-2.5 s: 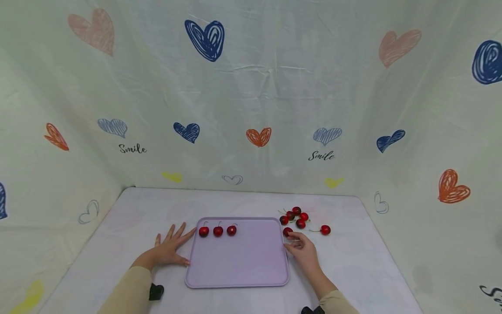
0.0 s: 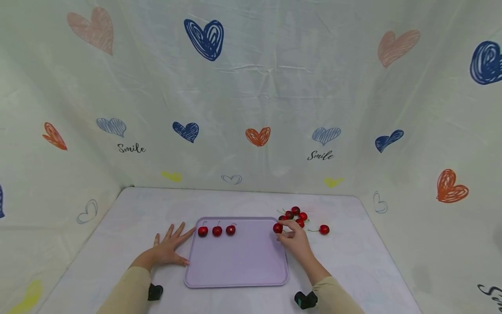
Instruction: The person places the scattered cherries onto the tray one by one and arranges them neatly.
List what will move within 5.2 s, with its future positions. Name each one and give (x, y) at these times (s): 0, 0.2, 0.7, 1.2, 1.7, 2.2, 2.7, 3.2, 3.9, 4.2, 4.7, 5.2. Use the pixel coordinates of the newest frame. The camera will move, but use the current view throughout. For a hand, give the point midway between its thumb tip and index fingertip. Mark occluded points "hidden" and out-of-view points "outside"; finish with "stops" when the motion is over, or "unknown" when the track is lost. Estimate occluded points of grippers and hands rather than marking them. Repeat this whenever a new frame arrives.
red cherry: (278, 229) (273, 228) (264, 226) (257, 226) (251, 227) (249, 230) stops
right hand: (275, 231) (271, 231) (260, 230) (251, 228) (248, 230) (246, 234) (245, 234) (243, 233) (242, 233) (242, 233) stops

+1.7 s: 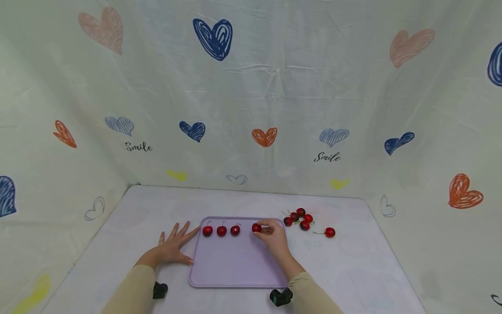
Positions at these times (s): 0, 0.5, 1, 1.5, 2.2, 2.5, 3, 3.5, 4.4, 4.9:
right hand: (253, 231) (251, 234) (249, 234) (248, 234) (247, 234) (247, 234) (247, 233) (250, 232) (290, 236) (311, 235)

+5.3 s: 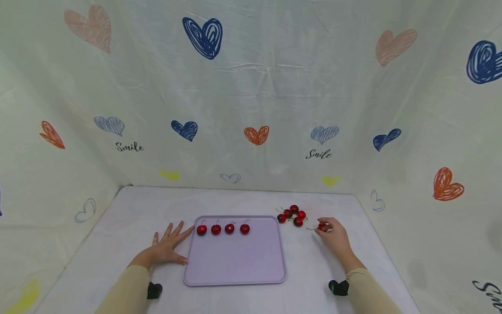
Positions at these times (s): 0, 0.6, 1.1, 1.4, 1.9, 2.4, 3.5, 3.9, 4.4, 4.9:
red cherry: (323, 228) (323, 229) (324, 231) (323, 231) (312, 229) (298, 230) (273, 234) (266, 232) (261, 232) (262, 229)
right hand: (317, 228) (319, 231) (320, 234) (318, 233) (309, 231) (295, 231) (270, 238) (262, 236) (258, 237) (259, 234)

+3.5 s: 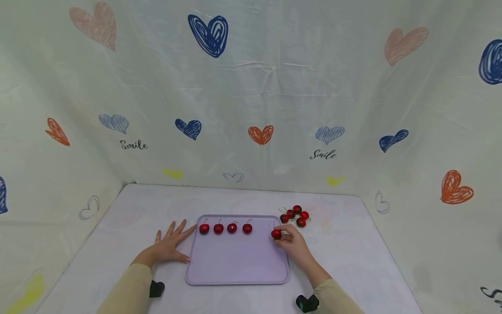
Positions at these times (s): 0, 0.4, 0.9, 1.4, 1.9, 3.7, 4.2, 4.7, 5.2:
red cherry: (276, 235) (268, 232) (264, 232) stops
right hand: (273, 238) (265, 236) (260, 237) (261, 234) (261, 234) (279, 225) (281, 222) stops

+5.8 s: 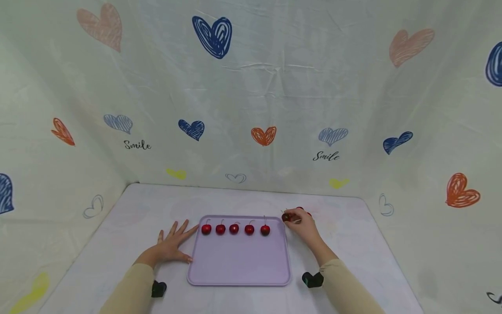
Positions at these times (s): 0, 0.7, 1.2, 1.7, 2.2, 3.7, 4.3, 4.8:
red cherry: (286, 217) (268, 228) (251, 236) (235, 243) (222, 245) (203, 252) stops
right hand: (283, 220) (265, 231) (247, 239) (230, 247) (217, 249) (197, 256) stops

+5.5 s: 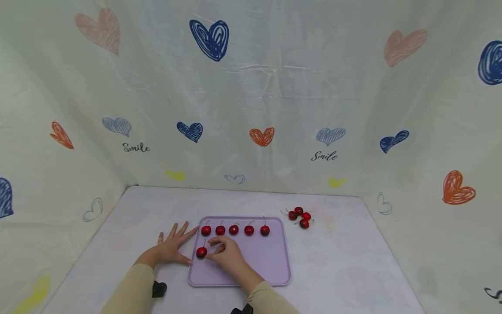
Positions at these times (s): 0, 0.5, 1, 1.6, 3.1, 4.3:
right hand: (203, 252) (225, 245) (255, 241) (287, 234) (303, 227) (294, 227)

